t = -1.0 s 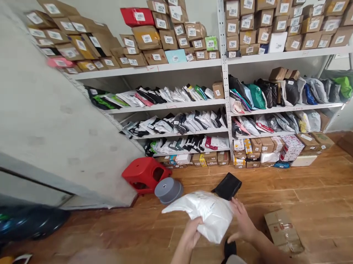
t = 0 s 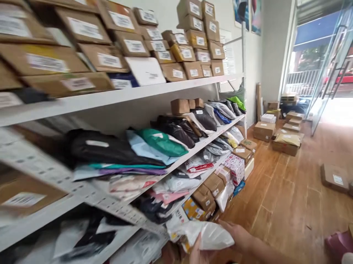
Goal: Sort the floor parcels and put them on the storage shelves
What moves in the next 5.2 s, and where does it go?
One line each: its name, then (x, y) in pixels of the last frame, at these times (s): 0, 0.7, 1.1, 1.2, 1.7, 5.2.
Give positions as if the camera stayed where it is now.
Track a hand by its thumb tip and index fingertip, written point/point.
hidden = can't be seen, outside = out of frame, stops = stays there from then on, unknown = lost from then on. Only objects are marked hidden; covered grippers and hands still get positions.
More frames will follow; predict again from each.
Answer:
large white plastic mailer: (203, 235) (241, 146) (260, 138) (260, 135) (261, 127) hidden
left hand: (203, 232)/(207, 228) (233, 141)/(235, 145) (241, 125)/(240, 123) (241, 123)/(240, 121) (238, 124)/(240, 125) (225, 103)/(225, 106)
right hand: (224, 249)/(216, 227) (247, 148)/(244, 148) (265, 138)/(263, 139) (265, 136)/(263, 137) (265, 127)/(264, 129) unknown

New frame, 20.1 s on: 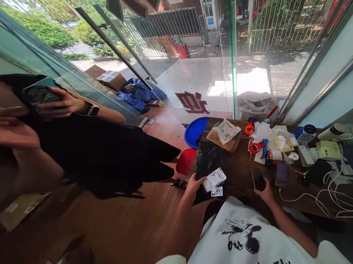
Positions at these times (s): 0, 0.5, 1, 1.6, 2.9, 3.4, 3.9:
black plastic parcel with white labels: (208, 172) (196, 166) (198, 173) (198, 173) (198, 173) (204, 170) (199, 168)
smartphone: (258, 180) (242, 173) (222, 211) (206, 205) (203, 200) (205, 203) (197, 200)
left hand: (206, 176)/(201, 174) (195, 174)/(196, 171) (192, 187)/(184, 192) (182, 185)/(183, 187) (185, 184)/(186, 184) (197, 176)/(197, 182) (197, 175)/(193, 173)
right hand: (254, 188)/(262, 177) (237, 196)/(241, 169) (220, 224)/(229, 199) (202, 204)/(214, 193) (203, 202)/(212, 190) (208, 200)/(212, 191) (204, 192)/(201, 190)

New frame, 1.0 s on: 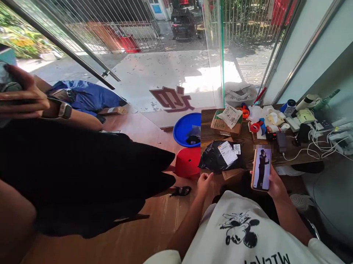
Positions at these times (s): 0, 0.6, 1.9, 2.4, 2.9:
black plastic parcel with white labels: (221, 156) (221, 156) (221, 156) (218, 155) (213, 155)
smartphone: (261, 169) (247, 169) (243, 166) (245, 169) (236, 171)
left hand: (215, 171)/(208, 178) (209, 169)/(208, 173) (213, 166)/(210, 169) (213, 163)/(216, 168) (213, 162)/(208, 162)
right hand: (267, 175)/(261, 160) (247, 167)/(247, 160) (248, 164)/(245, 158) (249, 163)/(244, 160) (242, 160)/(232, 164)

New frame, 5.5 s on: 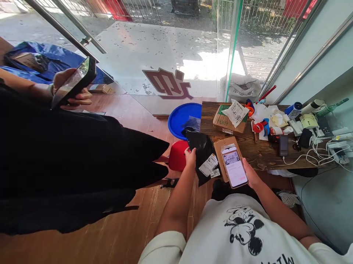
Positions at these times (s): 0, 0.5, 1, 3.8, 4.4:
smartphone: (234, 166) (234, 166) (246, 163) (254, 157) (247, 136)
small white labeled packet: (236, 113) (236, 113) (235, 112) (207, 138) (202, 133)
left hand: (195, 149)/(191, 146) (214, 156)/(213, 154) (231, 118)/(225, 118) (204, 133)/(200, 131) (216, 128)/(215, 120)
right hand: (241, 157)/(231, 158) (242, 156)/(231, 157) (253, 153)/(242, 156) (263, 148)/(249, 152) (243, 132)/(243, 135)

